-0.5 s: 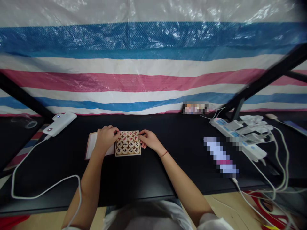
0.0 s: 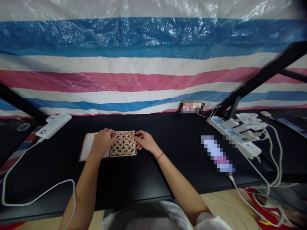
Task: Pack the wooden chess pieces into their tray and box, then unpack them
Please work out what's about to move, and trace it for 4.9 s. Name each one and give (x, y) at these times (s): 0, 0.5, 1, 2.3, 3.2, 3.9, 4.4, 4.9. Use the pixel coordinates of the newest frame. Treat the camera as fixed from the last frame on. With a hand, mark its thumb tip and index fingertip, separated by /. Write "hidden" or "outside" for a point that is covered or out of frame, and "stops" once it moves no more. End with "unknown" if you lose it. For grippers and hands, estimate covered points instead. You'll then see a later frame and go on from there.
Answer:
round wooden chess piece: hidden (118, 130) (148, 127) (147, 126) (147, 126) hidden hidden hidden
round wooden chess piece: hidden hidden hidden hidden (133, 135) (147, 125) stops
left hand: (116, 135)/(114, 135) (121, 130)/(119, 130) (119, 131)/(119, 127) (116, 134)/(115, 135) (130, 134)/(130, 134) (122, 130)/(123, 129) (118, 129)/(120, 129) (121, 134)/(119, 135)
right hand: (134, 138)/(135, 136) (135, 136)/(135, 129) (147, 128)/(146, 127) (142, 133)/(140, 132) (135, 137)/(133, 134) (148, 128)/(146, 126) (148, 126)/(147, 124) (137, 133)/(136, 130)

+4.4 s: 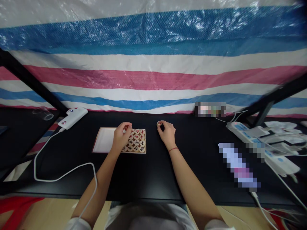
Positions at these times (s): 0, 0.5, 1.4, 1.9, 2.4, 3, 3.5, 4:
round wooden chess piece: hidden hidden (146, 132) (168, 124) (166, 124) hidden hidden hidden
round wooden chess piece: hidden hidden (141, 131) (134, 125) (145, 133) (165, 124) stops
left hand: (130, 127)/(132, 126) (132, 131)/(130, 133) (142, 132)/(140, 131) (136, 129)/(134, 122) (143, 136)/(144, 132) (142, 134)/(144, 129) (141, 134)/(143, 129) (138, 131)/(140, 128)
right hand: (159, 126)/(158, 124) (148, 132)/(147, 129) (145, 134)/(143, 127) (168, 125)/(168, 123) (144, 136)/(145, 133) (166, 125)/(166, 123) stops

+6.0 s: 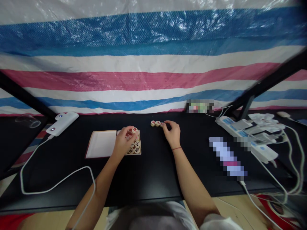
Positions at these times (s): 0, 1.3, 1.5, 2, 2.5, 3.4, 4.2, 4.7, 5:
round wooden chess piece: (135, 130) (163, 124) stops
round wooden chess piece: hidden hidden hidden hidden hidden (133, 130) (141, 135) (169, 123) (167, 124)
left hand: (135, 134)/(134, 128) (136, 136)/(137, 128) (135, 135)/(136, 128) (135, 132)/(133, 136) (138, 134)/(138, 133) (133, 133)/(134, 127) (138, 137)/(140, 133) (138, 136)/(140, 130) (137, 136)/(139, 130)
right hand: (162, 124)/(162, 124) (162, 126)/(162, 124) (162, 126)/(162, 124) (143, 133)/(142, 131) (142, 135)/(140, 131) (168, 123)/(169, 124) (139, 138)/(139, 132) (168, 125)/(169, 121) (167, 127)/(166, 124)

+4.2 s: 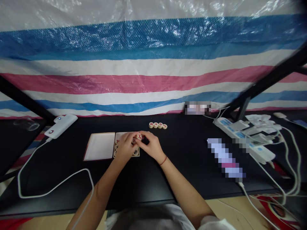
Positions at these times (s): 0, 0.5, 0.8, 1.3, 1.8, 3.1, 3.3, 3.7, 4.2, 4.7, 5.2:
round wooden chess piece: (139, 136) (167, 125) stops
left hand: (136, 138)/(138, 134) (136, 138)/(138, 132) (135, 137)/(137, 131) (120, 134)/(123, 133) (120, 138)/(119, 140) (133, 140)/(131, 137) (121, 133)/(123, 132) (118, 137)/(120, 135) (119, 138)/(120, 136) (120, 139)/(120, 137) (127, 135)/(125, 133)
right hand: (137, 140)/(137, 134) (166, 126)/(168, 122) (165, 128)/(164, 125) (148, 132)/(144, 129) (137, 136)/(136, 136) (131, 143)/(129, 139) (149, 132)/(147, 129) (153, 133)/(152, 133) (153, 133)/(151, 131) (153, 133)/(151, 130) (143, 138)/(142, 131)

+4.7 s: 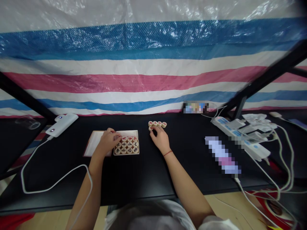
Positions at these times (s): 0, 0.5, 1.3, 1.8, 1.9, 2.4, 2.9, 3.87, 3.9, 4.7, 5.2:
round wooden chess piece: hidden (127, 132) (151, 128) stops
round wooden chess piece: hidden hidden hidden hidden hidden hidden hidden (126, 134) (127, 133) (157, 129) (156, 130)
round wooden chess piece: hidden hidden hidden hidden hidden hidden hidden hidden hidden (121, 128) (132, 133)
left hand: (120, 137)/(120, 136) (127, 133)/(126, 131) (128, 133)/(130, 133) (127, 133)/(129, 133) (127, 133)/(129, 133) (125, 132)/(126, 133) (124, 132)/(125, 133) (127, 135)/(126, 134) (128, 135)/(127, 134) (124, 130)/(122, 125) (133, 137)/(132, 131)
right hand: (152, 131)/(150, 129) (143, 136)/(142, 129) (151, 129)/(151, 128) (151, 130)/(151, 128) (151, 130)/(151, 128) (151, 129)/(151, 127) (151, 130)/(151, 127) (137, 137)/(136, 134) (136, 138)/(136, 134) (157, 131)/(157, 129) (156, 131)/(156, 131)

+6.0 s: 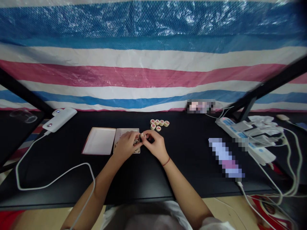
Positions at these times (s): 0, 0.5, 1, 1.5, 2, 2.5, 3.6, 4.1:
round wooden chess piece: (143, 136) (159, 127) stops
round wooden chess piece: hidden hidden hidden hidden hidden (143, 134) (163, 129) (163, 128)
round wooden chess piece: hidden hidden hidden hidden hidden (137, 136) (129, 128) (142, 137)
left hand: (141, 141)/(138, 137) (138, 138)/(138, 131) (136, 137)/(138, 130) (129, 135)/(130, 134) (131, 136)/(130, 138) (137, 135)/(137, 133) (130, 132)/(130, 126) (140, 141)/(142, 133)
right hand: (145, 137)/(144, 135) (159, 128)/(160, 128) (159, 129)/(159, 128) (149, 133)/(149, 129) (137, 139)/(137, 134) (143, 137)/(142, 131) (164, 131)/(162, 129) (142, 140)/(141, 137)

